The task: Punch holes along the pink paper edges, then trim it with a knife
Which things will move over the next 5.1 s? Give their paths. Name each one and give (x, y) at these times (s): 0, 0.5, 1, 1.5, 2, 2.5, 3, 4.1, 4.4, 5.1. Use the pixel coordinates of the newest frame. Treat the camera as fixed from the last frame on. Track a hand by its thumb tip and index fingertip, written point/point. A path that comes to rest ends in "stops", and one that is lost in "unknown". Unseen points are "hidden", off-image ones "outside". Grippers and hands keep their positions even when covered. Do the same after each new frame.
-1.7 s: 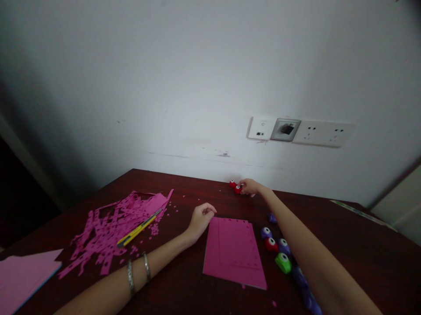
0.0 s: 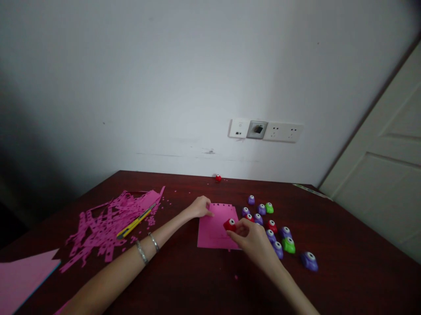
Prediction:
red craft punch: (230, 225) (232, 220) (229, 221) (229, 219) (228, 221) (228, 222) (228, 222) (224, 229) stops
small pink paper with punched edges: (223, 220) (223, 201) (222, 197) (224, 199) (225, 201) (225, 202) (226, 204) (226, 213) (226, 216) (226, 220)
left hand: (214, 216)/(209, 212) (212, 193)/(210, 196) (212, 190)/(210, 193) (215, 192)/(213, 194) (216, 194)/(215, 196) (216, 195)/(215, 197) (217, 196)/(215, 199) (218, 206)/(215, 208) (218, 208)/(215, 210) (217, 215)/(214, 202)
right hand: (230, 231)/(235, 234) (231, 225)/(234, 228) (226, 226)/(231, 231) (227, 224)/(232, 229) (227, 226)/(232, 231) (227, 227)/(232, 232) (227, 227)/(232, 232) (224, 234)/(229, 239) (223, 235)/(229, 239) (228, 241)/(232, 241)

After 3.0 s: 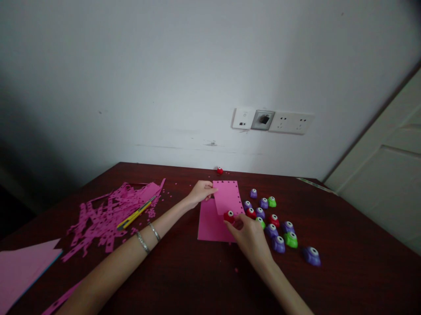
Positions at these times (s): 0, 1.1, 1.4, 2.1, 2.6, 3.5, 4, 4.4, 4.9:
red craft punch: (229, 216) (225, 223) (224, 224) (224, 226) (223, 226) stops
small pink paper with punched edges: (228, 198) (227, 207) (227, 209) stops
left hand: (218, 190)/(216, 193) (219, 199)/(216, 202) (219, 202)/(215, 204) (218, 208)/(215, 195) (219, 208)/(213, 202) (218, 199)/(214, 199) (221, 207)/(211, 216) (214, 210)/(210, 218) (217, 207)/(211, 215)
right hand: (228, 221)/(233, 227) (225, 228)/(230, 233) (224, 229)/(230, 233) (229, 234)/(232, 235) (226, 233)/(224, 227) (227, 225)/(229, 224) (218, 214)/(232, 228) (220, 233)/(231, 233) (219, 222)/(233, 229)

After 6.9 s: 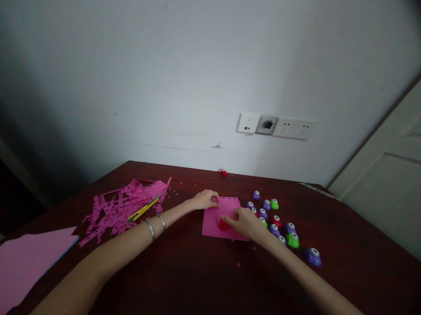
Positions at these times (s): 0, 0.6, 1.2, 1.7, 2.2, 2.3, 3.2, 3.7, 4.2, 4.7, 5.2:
red craft punch: (223, 224) (224, 224) (227, 218) (226, 219) (226, 219) (226, 219) (229, 216) (236, 208) (248, 193) (244, 194) (243, 195)
small pink paper with punched edges: (229, 211) (230, 210) (230, 208) (230, 206) (231, 203) (231, 203) (231, 197) (224, 189) (223, 194) (223, 193) (225, 211)
left hand: (220, 208)/(219, 203) (221, 208)/(218, 203) (213, 189)/(210, 199) (226, 203)/(220, 207) (225, 203)/(223, 206) (225, 202)/(223, 205) (224, 196)/(223, 200) (218, 190)/(215, 194) (217, 194)/(216, 197) (217, 194)/(215, 196) (218, 208)/(213, 207)
right hand: (224, 217)/(236, 227) (223, 227)/(230, 234) (226, 221)/(232, 228) (226, 222)/(229, 227) (226, 222)/(231, 228) (226, 222)/(231, 228) (228, 219)/(234, 227) (235, 211)/(242, 219) (245, 193)/(251, 199) (241, 195)/(248, 194) (242, 184)/(242, 187)

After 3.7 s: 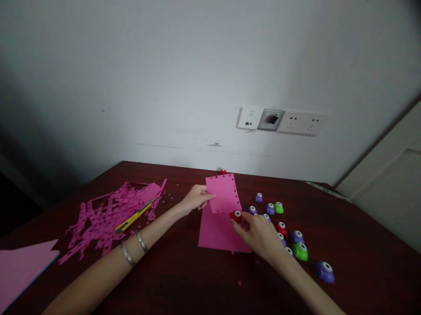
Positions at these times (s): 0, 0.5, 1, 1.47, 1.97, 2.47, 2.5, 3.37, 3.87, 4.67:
red craft punch: (236, 216) (249, 196) (245, 197) stops
red craft punch: (223, 171) (223, 171) (223, 171) (223, 171) (223, 171) (227, 176) (228, 176) (241, 189) (250, 228) (252, 235)
small pink paper with punched edges: (223, 193) (222, 199) (222, 198) (223, 218) (220, 227) (219, 227) (219, 227) (219, 227) (226, 225) (220, 224)
left hand: (215, 195)/(212, 199) (214, 200)/(213, 203) (215, 199)/(213, 202) (216, 216)/(210, 215) (207, 216)/(198, 220) (207, 202)/(206, 204) (207, 202)/(206, 204) (218, 213)/(217, 209) (216, 213)/(214, 211) (207, 214)/(202, 215)
right hand: (234, 220)/(242, 230) (246, 197)/(252, 203) (242, 199)/(249, 197) (243, 187)/(242, 190) (226, 175)/(227, 173) unknown

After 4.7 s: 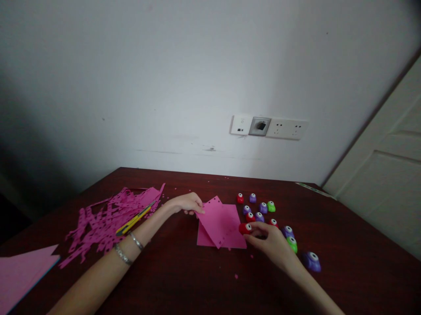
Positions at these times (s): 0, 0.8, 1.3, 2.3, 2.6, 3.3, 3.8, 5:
red craft punch: (246, 229) (240, 207) (239, 209) stops
small pink paper with punched edges: (216, 221) (215, 192) (218, 193) (219, 195) stops
left hand: (205, 213)/(200, 215) (207, 197)/(205, 200) (209, 198)/(208, 201) (210, 200)/(210, 202) stops
right hand: (246, 235)/(242, 230) (239, 211)/(242, 212) (237, 212)/(244, 219) stops

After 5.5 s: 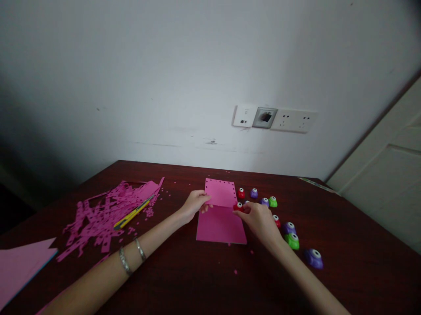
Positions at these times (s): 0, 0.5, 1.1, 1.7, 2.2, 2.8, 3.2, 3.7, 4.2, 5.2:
red craft punch: (238, 207) (238, 208) (236, 210) (233, 217) (233, 217) (233, 218) stops
small pink paper with punched edges: (220, 193) (221, 194) (222, 198) (218, 207) stops
left hand: (211, 197)/(211, 200) (212, 197)/(211, 200) (214, 203)/(212, 205) (212, 213)/(210, 212) (212, 215)/(205, 195) (224, 227)/(225, 210) (223, 225)/(225, 212) (224, 224)/(227, 205) (227, 209)/(220, 220) (238, 210)/(223, 222)
right hand: (236, 210)/(241, 213) (236, 210)/(241, 213) (234, 212)/(239, 214) (232, 219)/(237, 223) (234, 222)/(238, 222) (239, 225)/(239, 226) (238, 226)/(239, 226) (235, 216)/(243, 227) (232, 215)/(244, 229) (231, 218)/(242, 226)

